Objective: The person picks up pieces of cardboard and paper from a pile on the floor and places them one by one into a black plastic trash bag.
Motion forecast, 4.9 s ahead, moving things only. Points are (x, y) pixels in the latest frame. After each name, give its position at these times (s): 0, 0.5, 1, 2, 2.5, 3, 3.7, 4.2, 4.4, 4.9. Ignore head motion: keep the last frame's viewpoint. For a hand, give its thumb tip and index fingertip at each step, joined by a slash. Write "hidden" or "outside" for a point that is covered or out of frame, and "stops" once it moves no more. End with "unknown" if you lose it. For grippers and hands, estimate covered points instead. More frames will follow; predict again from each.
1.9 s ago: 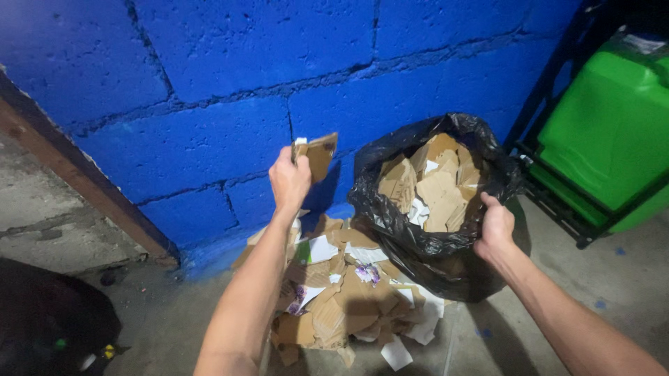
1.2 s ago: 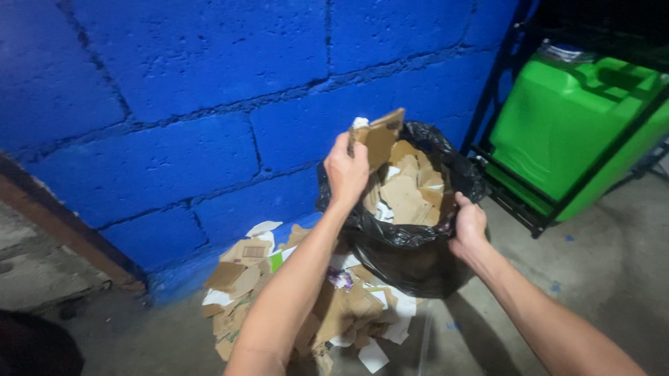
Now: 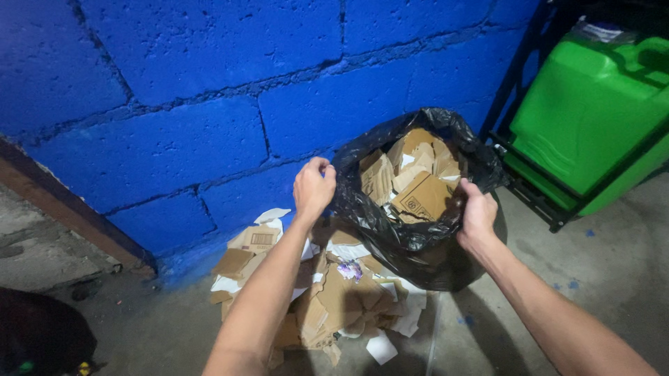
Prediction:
black plastic trash bag: (418, 204) (428, 199) (426, 194) (426, 191) (428, 190) (432, 192) (429, 186) (426, 188) (429, 191) (436, 192)
left hand: (330, 164)/(327, 161) (375, 200)/(362, 198) (399, 194)/(398, 194) (396, 200)/(387, 192) (394, 187)/(395, 187) (360, 194)/(352, 210) (394, 219)/(402, 196) (374, 195)/(375, 200) (379, 196)/(383, 200) (351, 220)/(355, 215)
right hand: (466, 182)/(464, 186) (391, 223)/(427, 195) (377, 226)/(406, 202) (398, 218)/(411, 199) (378, 228)/(398, 197) (425, 215)/(429, 200) (422, 219)/(413, 200) (377, 235)/(393, 186) (387, 231)/(393, 200) (416, 214)/(417, 208)

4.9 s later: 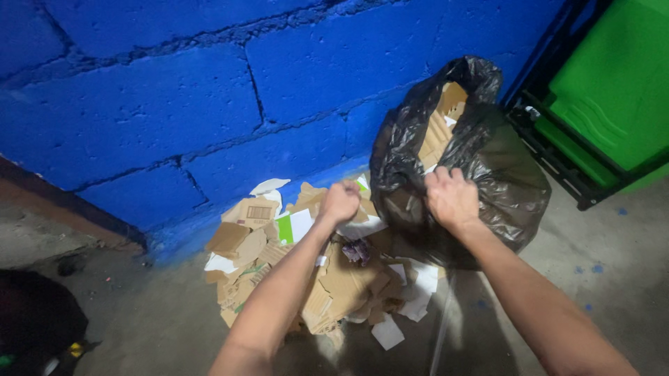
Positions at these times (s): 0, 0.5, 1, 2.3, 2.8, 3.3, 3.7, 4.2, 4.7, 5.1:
black plastic trash bag: (458, 167) (461, 162) (460, 163) (463, 162) (474, 159) (473, 163) (470, 169) (452, 178) (461, 180) (458, 175)
pile of cardboard and paper scraps: (316, 263) (316, 263) (311, 260) (290, 275) (288, 271) (287, 274) (285, 283) stops
left hand: (356, 195)/(361, 189) (371, 221)/(366, 202) (382, 222)/(371, 191) (384, 257)/(377, 247) (432, 279)/(435, 263) (368, 240)/(361, 231) (402, 132)/(367, 132) (364, 172)/(349, 156) (406, 168)/(372, 171) (415, 178)/(384, 175)
right hand: (432, 193)/(434, 185) (434, 203)/(439, 189) (426, 212)/(434, 191) (440, 175)/(448, 162) (456, 174)/(466, 161) (437, 189)/(446, 173) (409, 209)/(440, 177) (531, 170)/(558, 145) (494, 192)/(547, 188) (509, 205)/(533, 185)

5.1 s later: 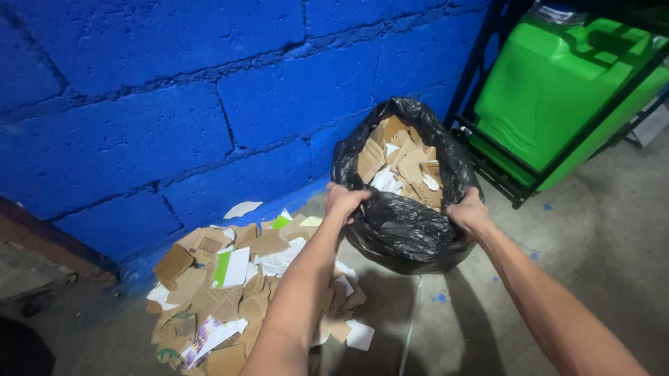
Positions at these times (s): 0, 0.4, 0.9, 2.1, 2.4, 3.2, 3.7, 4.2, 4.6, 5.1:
rectangular creased cardboard piece: hidden hidden hidden (263, 245) (263, 245) (265, 241) (286, 167) (365, 133) (402, 175) (398, 178)
left hand: (367, 192)/(342, 192) (377, 182)/(349, 188) (344, 197)/(344, 186) (248, 251)/(237, 246) (250, 271)/(226, 261) (239, 231)/(236, 232) (275, 174)/(271, 168) (347, 148)/(344, 142) (387, 174)/(383, 175) (355, 188)/(347, 193)
right hand: (450, 211)/(467, 192) (430, 208)/(443, 193) (474, 189)/(484, 183) (440, 170)/(445, 168) (438, 171)/(442, 169) (443, 168)/(445, 166) (444, 168)/(450, 164) (448, 164)/(450, 161) (464, 160)/(464, 162) (469, 167)/(474, 165)

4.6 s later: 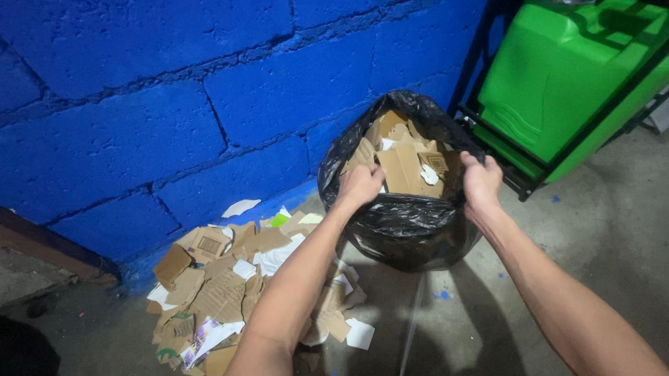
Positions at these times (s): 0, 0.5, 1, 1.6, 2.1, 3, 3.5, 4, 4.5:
torn tan cardboard piece: hidden hidden hidden (270, 240) (270, 240) (268, 232) (275, 196) (316, 151) (389, 170)
left hand: (385, 170)/(382, 170) (353, 184)/(345, 190) (292, 188)/(288, 192) (257, 222)/(254, 220) (261, 239)/(256, 232) (255, 230)/(249, 225) (256, 200)/(253, 197) (297, 166)/(298, 166) (352, 162)/(355, 153)
right hand: (465, 153)/(465, 155) (472, 159)/(477, 157) (436, 158)/(428, 160) (413, 176)/(410, 177) (408, 176)/(403, 177) (409, 176)/(405, 177) (421, 167)/(419, 168) (436, 154)/(428, 159) (452, 153)/(442, 158)

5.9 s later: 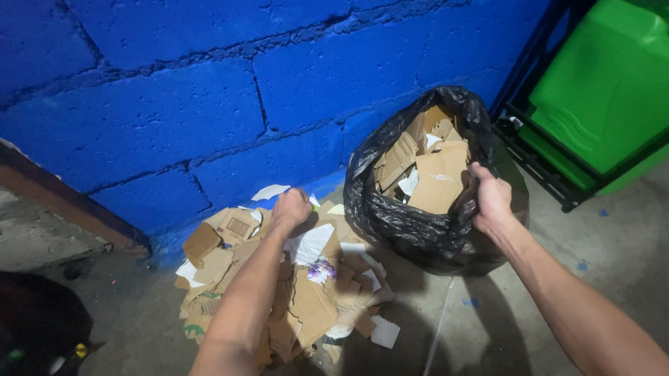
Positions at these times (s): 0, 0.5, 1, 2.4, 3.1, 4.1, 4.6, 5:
white paper and tan cardboard bunch: (309, 244) (309, 244) (314, 233) (299, 186) (374, 125) (431, 177) stops
left hand: (306, 202)/(307, 200) (309, 235)/(305, 221) (311, 252)/(299, 218) (283, 185)/(275, 178) (362, 137)/(358, 129) (401, 167)/(388, 179) (332, 169)/(324, 180) (301, 189)/(295, 195)
right hand: (476, 163)/(470, 166) (462, 166)/(455, 169) (458, 168)/(451, 172) (491, 158)/(480, 161) (513, 155)/(498, 155) (510, 166)/(514, 164) (479, 180)/(484, 160) (480, 174)/(480, 168)

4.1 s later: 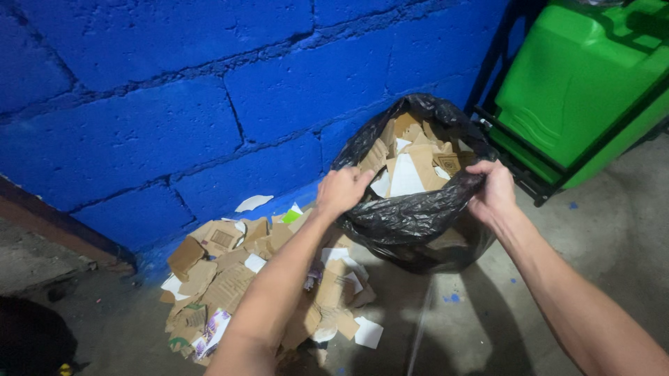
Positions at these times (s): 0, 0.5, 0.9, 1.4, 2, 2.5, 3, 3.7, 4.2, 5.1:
black plastic trash bag: (413, 188) (410, 187) (409, 187) (404, 183) (406, 176) (404, 173) (402, 173) (402, 173) (402, 174) (407, 180)
pale cardboard scrap: hidden (319, 228) (319, 228) (319, 228) (319, 228) (302, 228) (299, 230) (291, 234) (286, 229) (286, 190)
left hand: (371, 172)/(360, 184) (307, 177)/(300, 188) (279, 198)/(274, 205) (287, 215)/(287, 214) (308, 231)/(316, 212) (339, 251)/(337, 219) (332, 255)/(331, 227) (312, 244)/(311, 232) (304, 233)/(293, 210) (281, 185)/(270, 177)
right hand: (472, 165)/(476, 162) (445, 179)/(448, 161) (447, 174)/(447, 169) (434, 169)/(431, 169) (422, 169)/(421, 167) (419, 173)/(418, 175) (417, 172)/(417, 173) (416, 173)/(417, 174) (415, 173)/(415, 173) (434, 164)/(430, 169)

